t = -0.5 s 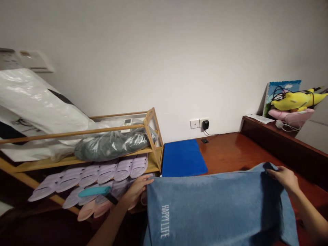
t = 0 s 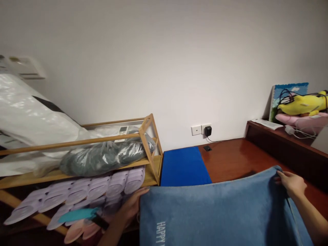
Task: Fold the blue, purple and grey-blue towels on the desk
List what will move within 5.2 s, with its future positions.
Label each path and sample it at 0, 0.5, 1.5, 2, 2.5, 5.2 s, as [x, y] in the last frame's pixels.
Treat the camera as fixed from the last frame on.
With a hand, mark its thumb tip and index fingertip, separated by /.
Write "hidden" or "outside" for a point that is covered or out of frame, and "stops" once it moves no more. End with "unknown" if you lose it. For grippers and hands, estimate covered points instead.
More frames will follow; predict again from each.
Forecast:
grey-blue towel with HAPPY LIFE lettering: [218, 220] [215, 209] [225, 232] [227, 226] [230, 231] [227, 225]
right hand: [278, 169]/[277, 173] [258, 169]/[263, 166] outside/[281, 221] [325, 244]/[312, 222] [292, 224]/[286, 207] outside/[232, 241]

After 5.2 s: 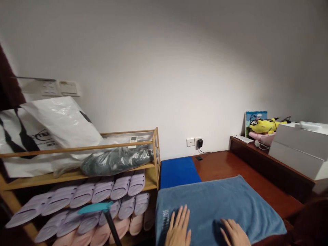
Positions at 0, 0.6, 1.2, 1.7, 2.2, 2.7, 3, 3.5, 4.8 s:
left hand: [187, 232]/[190, 212] [183, 228]/[183, 210] [184, 228]/[183, 210] unknown
right hand: [220, 232]/[217, 221] [211, 224]/[211, 208] stops

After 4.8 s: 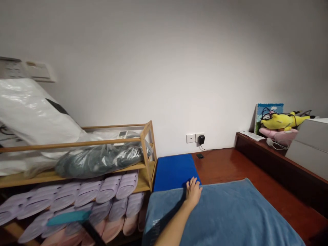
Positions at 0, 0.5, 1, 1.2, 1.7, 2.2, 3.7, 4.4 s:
grey-blue towel with HAPPY LIFE lettering: [213, 215] [215, 213] outside outside outside outside [185, 219] [184, 223]
left hand: [200, 188]/[201, 185] [201, 189]/[200, 187] [186, 198]/[189, 191] [164, 214]/[172, 195] [123, 227]/[134, 205] outside/[93, 241] [159, 186]/[155, 193] [175, 203]/[175, 190]

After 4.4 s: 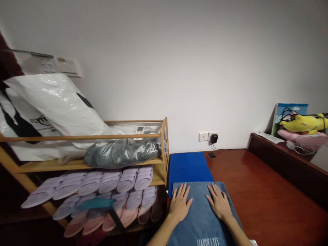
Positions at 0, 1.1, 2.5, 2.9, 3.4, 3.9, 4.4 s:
grey-blue towel with HAPPY LIFE lettering: [201, 218] hidden hidden [206, 231] [203, 221] [202, 215] [201, 217]

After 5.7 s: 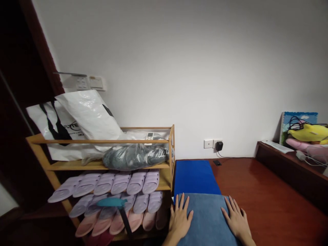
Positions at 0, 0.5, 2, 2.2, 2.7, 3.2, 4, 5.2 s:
grey-blue towel with HAPPY LIFE lettering: [207, 226] [207, 225] [208, 224] [208, 224] [208, 225] [207, 225] [211, 230] [210, 238]
bright blue folded towel: [195, 178] [195, 178] [195, 178] [195, 178] [195, 178] [195, 178] [204, 195] [224, 240]
left hand: [190, 212]/[188, 196] [190, 212]/[189, 196] [191, 212]/[189, 197] [191, 212]/[189, 197] [191, 212]/[189, 197] [192, 213]/[189, 198] [190, 221]/[190, 211] [182, 218]/[179, 220]

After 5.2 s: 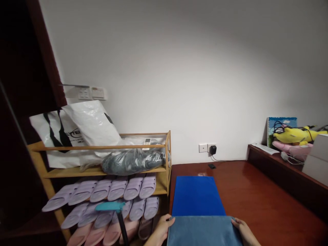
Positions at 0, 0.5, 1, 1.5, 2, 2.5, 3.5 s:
grey-blue towel with HAPPY LIFE lettering: [203, 234] [208, 238] [204, 231] [206, 234] [206, 224] [200, 204] [199, 215]
left hand: [178, 216]/[175, 219] [171, 202]/[169, 203] [167, 186]/[164, 189] [165, 187]/[161, 191] [171, 173]/[169, 176] [178, 166]/[176, 171] [189, 215]/[187, 201]
right hand: [229, 217]/[229, 224] [250, 211]/[244, 210] [246, 190]/[248, 199] [252, 191]/[253, 200] [243, 176]/[242, 182] [224, 169]/[223, 176] [211, 211]/[212, 200]

